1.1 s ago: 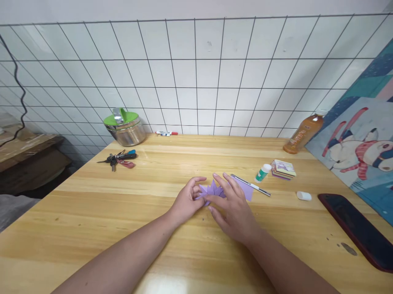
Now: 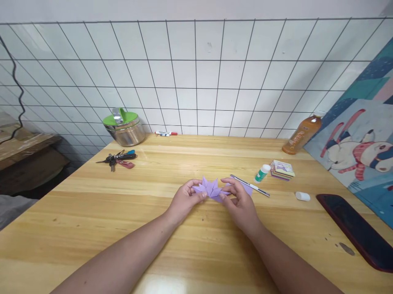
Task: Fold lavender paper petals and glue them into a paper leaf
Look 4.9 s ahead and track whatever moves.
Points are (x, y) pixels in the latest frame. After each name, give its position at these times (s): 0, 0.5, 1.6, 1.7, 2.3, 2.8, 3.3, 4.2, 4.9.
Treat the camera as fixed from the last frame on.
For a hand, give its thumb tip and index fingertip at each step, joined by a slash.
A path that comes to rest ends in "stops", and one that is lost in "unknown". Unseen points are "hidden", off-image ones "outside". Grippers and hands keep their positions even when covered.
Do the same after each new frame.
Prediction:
lavender folded paper leaf: (211, 189) (213, 196) (210, 202) (210, 203) (214, 203) (210, 198) (214, 202) (201, 185) (193, 176)
lavender paper square: (246, 189) (246, 189) (246, 189) (246, 189) (246, 189) (246, 189) (246, 189) (237, 187) (237, 186)
left hand: (209, 193)/(205, 185) (207, 196)/(205, 192) (198, 198)/(204, 201) (198, 199)/(205, 202) (200, 200)/(208, 203) (207, 199)/(205, 181) (205, 200)/(209, 199) (206, 204)/(207, 187) (199, 190)/(199, 175)
right hand: (221, 194)/(221, 182) (223, 198)/(217, 190) (236, 206)/(219, 202) (236, 206)/(218, 201) (233, 209)/(223, 192) (219, 199)/(220, 180) (224, 197)/(221, 194) (240, 187)/(235, 184) (240, 196)/(239, 189)

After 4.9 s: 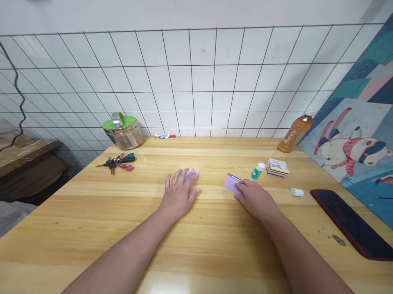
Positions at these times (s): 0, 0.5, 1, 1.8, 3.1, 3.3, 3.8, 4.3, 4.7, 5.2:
lavender paper square: (233, 185) (234, 184) (230, 188) (206, 199) (207, 195) (207, 197) (209, 193) (209, 196) (210, 197) (212, 195)
left hand: (197, 189)/(197, 175) (203, 197)/(207, 193) (202, 192)/(218, 210) (208, 201)/(214, 196) (210, 197)/(215, 202) (213, 203)/(214, 203) (208, 195)/(210, 201) (211, 199)/(209, 201) (212, 203)/(210, 204) (209, 199)/(211, 209)
right hand: (238, 194)/(236, 188) (241, 188)/(241, 192) (234, 186)/(229, 182) (219, 203)/(210, 203) (213, 195)/(211, 197) (213, 196)/(213, 197) (214, 192)/(213, 186) (212, 193)/(214, 198) (212, 194)/(215, 199) (215, 189)/(215, 195)

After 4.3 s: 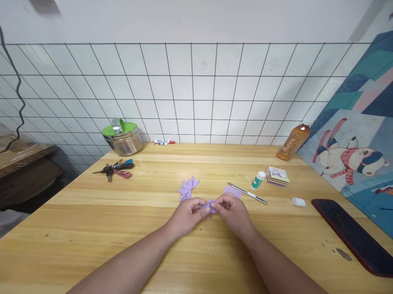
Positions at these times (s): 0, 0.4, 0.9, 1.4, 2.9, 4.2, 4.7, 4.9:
lavender paper square: (210, 207) (210, 208) (212, 205) (211, 206) (202, 193) (212, 198) stops
left hand: (211, 209)/(210, 211) (212, 213)/(210, 214) (209, 208)/(211, 219) (207, 210)/(206, 220) (200, 197)/(200, 205) (207, 209)/(207, 211) (205, 207)/(203, 212) (204, 206)/(203, 209)
right hand: (212, 203)/(215, 208) (213, 204)/(215, 208) (215, 199)/(216, 205) (214, 201)/(214, 207) (219, 196)/(218, 195) (215, 200)/(217, 205) (217, 199)/(218, 204) (219, 197)/(219, 207)

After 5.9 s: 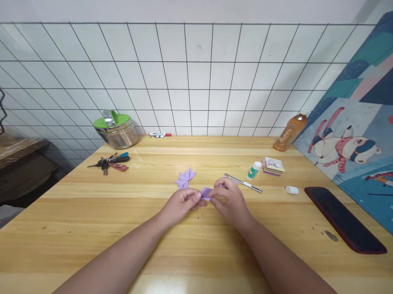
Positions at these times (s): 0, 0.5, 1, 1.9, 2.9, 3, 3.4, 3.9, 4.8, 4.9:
left hand: (203, 196)/(206, 200) (202, 194)/(203, 192) (203, 201)/(205, 193) (205, 197)/(208, 204) (197, 186)/(209, 201) (198, 186)/(208, 201) (209, 202)/(209, 206) (210, 199)/(209, 203) (207, 197)/(207, 200) (207, 197)/(207, 201)
right hand: (213, 197)/(207, 197) (210, 203)/(204, 204) (212, 201)/(205, 200) (209, 192)/(212, 195) (210, 190)/(214, 194) (211, 190)/(214, 194) (211, 189)/(215, 194) (208, 192)/(211, 195) (203, 196)/(203, 196) (205, 195)/(206, 198)

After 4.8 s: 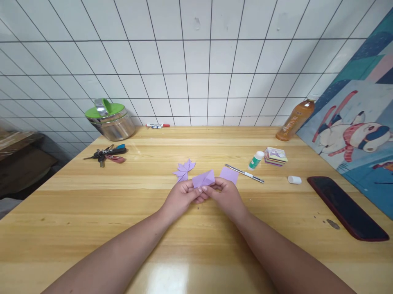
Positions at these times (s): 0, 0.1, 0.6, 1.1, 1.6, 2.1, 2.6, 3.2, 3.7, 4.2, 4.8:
lavender paper square: (204, 180) (205, 181) (200, 180) (210, 182) (210, 180) (208, 178) (209, 186) (207, 189) stops
left hand: (207, 188)/(207, 191) (207, 188)/(206, 192) (203, 188)/(201, 192) (207, 191)/(205, 196) (203, 186)/(201, 190) (203, 183)/(204, 181) (202, 184)/(202, 184) (199, 181)/(199, 184) (200, 181)/(201, 183) (197, 180)/(198, 184) (199, 180)/(200, 186)
right hand: (203, 187)/(202, 187) (205, 186)/(205, 189) (218, 176)/(218, 179) (208, 184)/(207, 183) (209, 182)/(210, 183) (208, 180)/(207, 181) (206, 183)/(210, 182) (209, 182)/(207, 174) (207, 184)/(202, 179) (211, 187)/(199, 182) (209, 187)/(200, 184)

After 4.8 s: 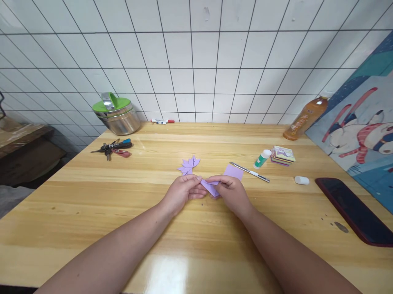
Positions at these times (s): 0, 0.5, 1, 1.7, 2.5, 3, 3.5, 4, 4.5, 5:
lavender paper square: (211, 188) (211, 191) (211, 192) (212, 192) (212, 193) (210, 188) (217, 189) (217, 186) (213, 189) (213, 200)
left hand: (204, 177)/(205, 183) (206, 180)/(207, 189) (204, 184)/(204, 191) (204, 186)/(205, 190) (207, 187)/(206, 192) (206, 185)/(205, 190) (207, 187)/(205, 198) (206, 182)/(206, 191) (210, 181)/(211, 187) (209, 190)/(205, 198)
right hand: (213, 184)/(205, 181) (209, 183)/(210, 186) (210, 185)/(209, 188) (211, 185)/(210, 187) (211, 185)/(210, 189) (213, 183)/(211, 175) (214, 185)/(215, 186) (215, 182)/(218, 184) (212, 179)/(212, 175) (213, 182)/(211, 184)

